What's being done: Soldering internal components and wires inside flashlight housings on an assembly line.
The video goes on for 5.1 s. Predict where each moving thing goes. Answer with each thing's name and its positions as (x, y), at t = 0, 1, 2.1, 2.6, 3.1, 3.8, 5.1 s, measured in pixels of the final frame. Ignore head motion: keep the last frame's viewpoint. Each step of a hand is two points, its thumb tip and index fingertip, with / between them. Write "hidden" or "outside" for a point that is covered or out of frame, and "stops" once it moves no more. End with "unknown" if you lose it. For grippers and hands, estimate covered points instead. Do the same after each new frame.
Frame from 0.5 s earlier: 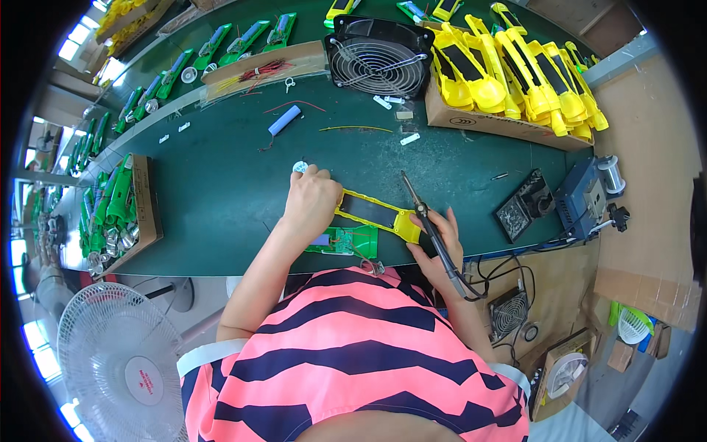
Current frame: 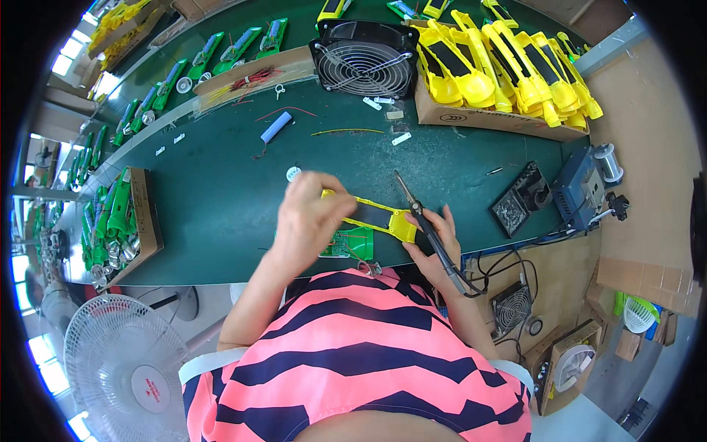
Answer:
yellow flashlight housing with black panel: (373, 215) (350, 211) (357, 210) (354, 209) (346, 198) stops
soldering iron: (431, 234) (446, 220) (430, 233) (383, 217) (395, 203) (427, 245) (429, 239)
left hand: (348, 211)/(347, 204) (355, 217)/(354, 216) (354, 213)/(353, 214) (355, 217)/(355, 213) (349, 232)/(349, 226) (340, 237)/(338, 233) (339, 232)/(336, 231)
right hand: (407, 243)/(422, 213) (424, 222)/(429, 208) (410, 234)/(417, 216) (367, 226)/(376, 198) (377, 209)/(384, 180) (413, 244)/(415, 233) (412, 239)/(415, 226)

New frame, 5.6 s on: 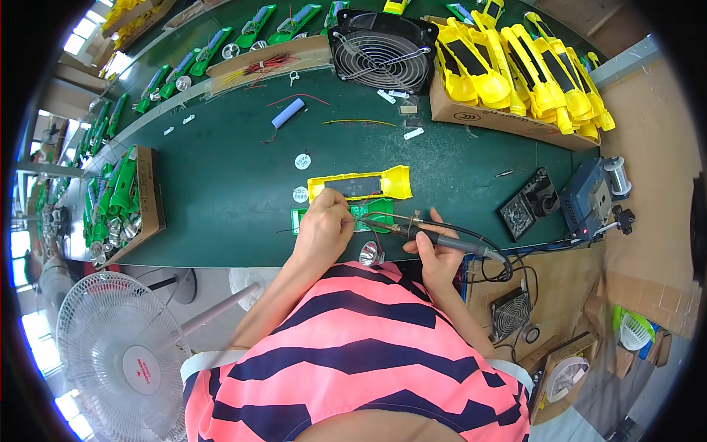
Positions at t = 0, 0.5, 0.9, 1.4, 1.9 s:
soldering iron: (433, 236) (449, 237) (450, 238) (448, 238) (445, 233)
left hand: (346, 222)/(343, 222) (348, 221)/(347, 217) (348, 222)/(347, 216) (317, 245)/(297, 255) (345, 233)/(350, 228)
right hand: (415, 237)/(419, 226) (433, 232)/(436, 224) (433, 234)/(437, 224) (433, 233)/(436, 226) (428, 231)/(428, 225)

